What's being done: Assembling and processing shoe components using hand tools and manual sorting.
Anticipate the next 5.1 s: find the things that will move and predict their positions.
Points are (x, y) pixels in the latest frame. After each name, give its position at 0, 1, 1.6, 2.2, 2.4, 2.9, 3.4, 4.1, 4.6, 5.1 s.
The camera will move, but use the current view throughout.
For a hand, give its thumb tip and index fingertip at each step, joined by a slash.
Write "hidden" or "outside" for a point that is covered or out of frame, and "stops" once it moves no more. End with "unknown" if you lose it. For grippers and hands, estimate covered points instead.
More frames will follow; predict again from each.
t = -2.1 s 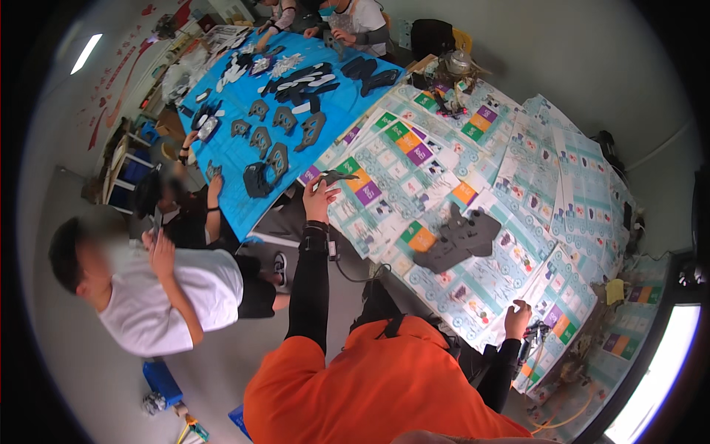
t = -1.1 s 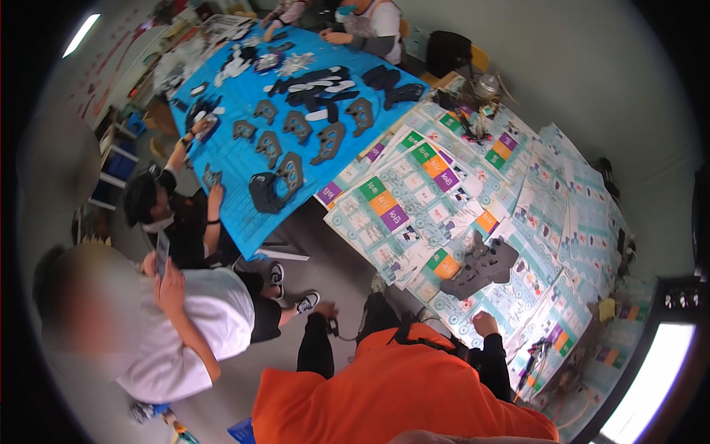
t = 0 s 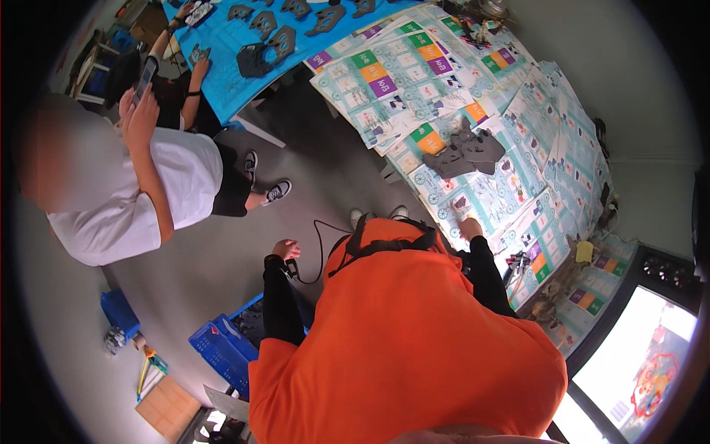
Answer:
gray shoe upper panel: (477, 152) (477, 150) (485, 148) (469, 148) (474, 200) (491, 244) (538, 256) (500, 228) (503, 222) (508, 227)
glue spray gun with orange hoses: (516, 265) (516, 265) (516, 265) (516, 265) (516, 265) (516, 265) (516, 265) (510, 259) (510, 261) (490, 245)
left hand: (297, 241)/(297, 242) (285, 255)/(285, 254) (282, 267)/(283, 267) (378, 173)/(386, 161) (369, 180)/(379, 176) (382, 184)/(389, 182) (454, 193)/(453, 194) (459, 208)/(455, 203) (459, 202)/(453, 203) (463, 213)/(454, 208)
right hand: (458, 221)/(461, 231) (463, 160)/(461, 165) (459, 149)/(458, 152) (408, 186)/(407, 179) (441, 190)/(446, 164) (460, 230)/(461, 214) (495, 255)/(493, 247) (495, 264)/(507, 262) (500, 271)/(504, 264) (483, 256)/(482, 250)

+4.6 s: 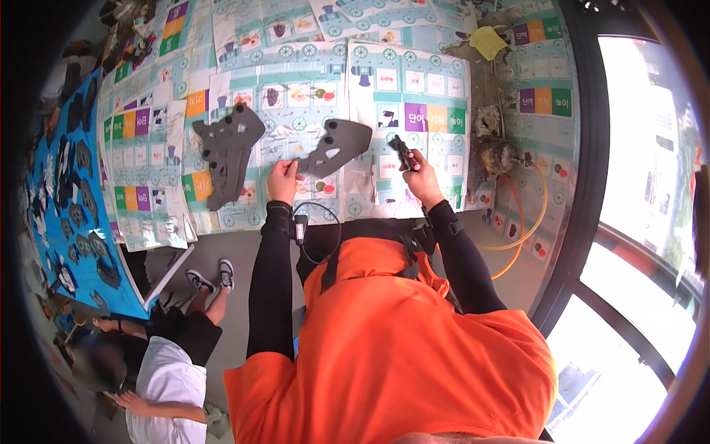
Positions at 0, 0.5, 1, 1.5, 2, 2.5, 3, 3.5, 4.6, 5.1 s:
glue spray gun with orange hoses: (403, 153) (354, 175) (347, 177) (347, 175) (359, 169) (374, 156) (382, 145) (369, 145) (369, 149) (370, 154)
left hand: (296, 163)/(294, 167) (311, 167)/(301, 171) (312, 167)/(300, 170) unknown
right hand: (405, 171)/(402, 159) (363, 189)/(359, 180) (353, 186)/(356, 182) (354, 185)/(357, 181) (365, 179)/(366, 175) (377, 168)/(378, 163) (384, 154)/(383, 154) (373, 155)/(373, 150) (375, 164)/(374, 157) (375, 167)/(375, 160)

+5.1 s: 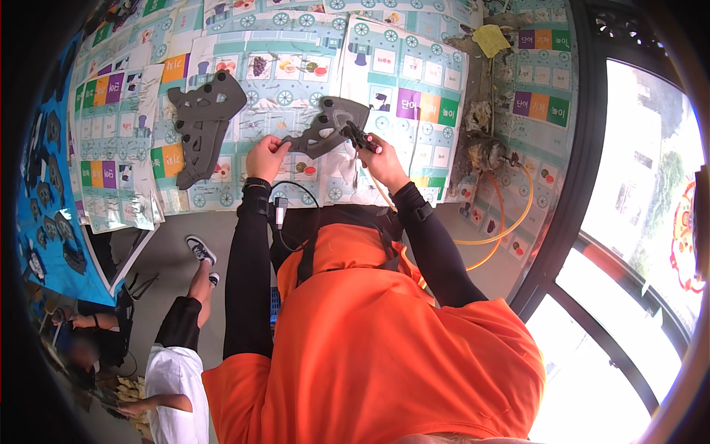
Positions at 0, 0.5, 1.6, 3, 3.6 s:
gray shoe upper panel: (332, 125) (331, 126) (336, 127) (169, 294) (152, 313)
glue spray gun with orange hoses: (357, 137) (343, 139) (343, 157) hidden hidden
left hand: (288, 143)/(279, 146) (288, 143)/(279, 145) (294, 145)/(285, 147) (176, 318)/(173, 313) (174, 343)/(170, 337)
right hand: (360, 150)/(360, 143) (347, 152)/(347, 145) (348, 171)/(347, 166) outside/(120, 443) (129, 280)/(135, 280)

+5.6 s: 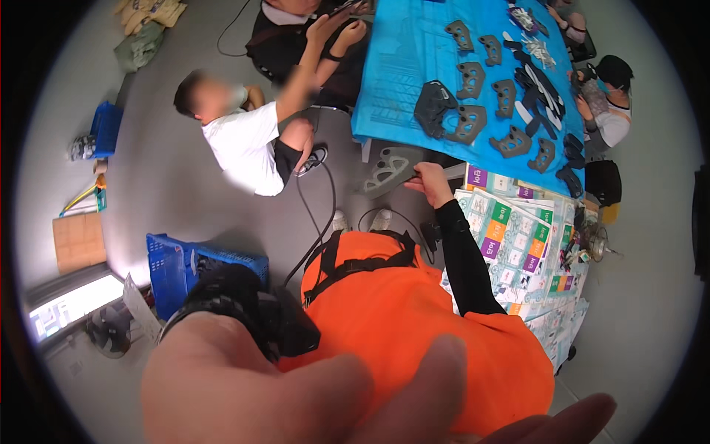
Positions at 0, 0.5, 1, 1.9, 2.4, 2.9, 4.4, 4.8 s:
gray shoe upper panel: (395, 169) (367, 170) (362, 169) (381, 175) (406, 169) (399, 169) (409, 171) (404, 192)
left hand: (382, 400)/(440, 398) outside (344, 162)/(357, 154) (407, 65)/(394, 19) (403, 110)/(397, 72) (393, 143)/(388, 112) (382, 201)/(398, 177) (335, 382)/(413, 347)
right hand: (416, 164)/(411, 167) (399, 162)/(395, 167) (394, 160)/(389, 165) (408, 171)/(404, 177) (434, 170)/(428, 171) (428, 170)/(422, 170) (430, 177)/(425, 180) (432, 198)/(425, 196)

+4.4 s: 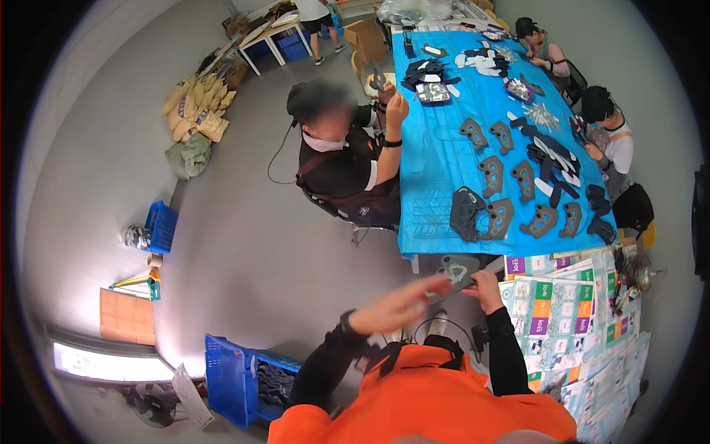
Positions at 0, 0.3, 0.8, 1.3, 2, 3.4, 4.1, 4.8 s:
gray shoe upper panel: (455, 273) (453, 293) (454, 319) (478, 371) (470, 393) (459, 372) (451, 377) (422, 357)
left hand: (428, 306)/(441, 284) outside/(459, 416) outside outside (454, 384)/(453, 356) (456, 369)/(456, 329) (447, 371)/(452, 340) (422, 354)/(416, 323)
right hand: (474, 275)/(470, 278) (478, 292)/(472, 292) (481, 321)/(478, 324) (504, 375)/(498, 372) (501, 392)/(495, 394) (480, 380)/(475, 373) (483, 372)/(483, 372) (483, 340)/(478, 343)

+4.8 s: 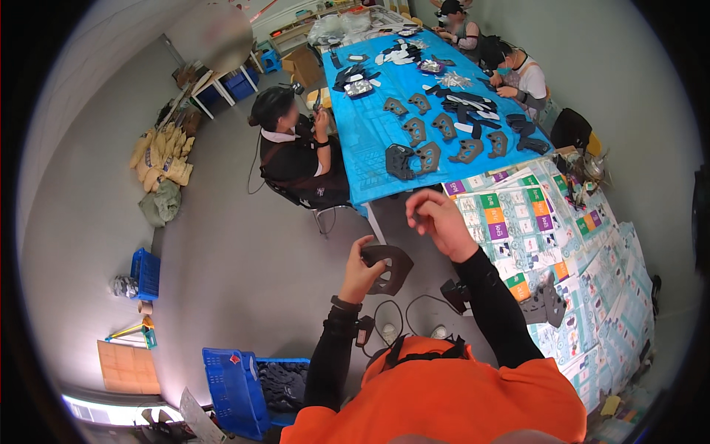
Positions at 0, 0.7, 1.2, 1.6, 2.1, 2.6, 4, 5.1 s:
gray shoe upper panel: (389, 268) (419, 267) (438, 243) (393, 236) (377, 247) (363, 254) (389, 211) (438, 139)
left hand: (387, 262)/(374, 237) (415, 263)/(407, 234) (363, 325)/(387, 278) (356, 283)/(362, 268) (346, 272)/(352, 265) (344, 268)/(349, 265) (264, 325)/(265, 336) (253, 297)/(255, 300)
right hand: (422, 205)/(418, 208) (442, 259)/(442, 256) (468, 244)/(470, 243) (447, 241)/(448, 237) (439, 249)/(441, 232) (462, 267)/(472, 235) (402, 201)/(409, 206) (387, 262)/(388, 265)

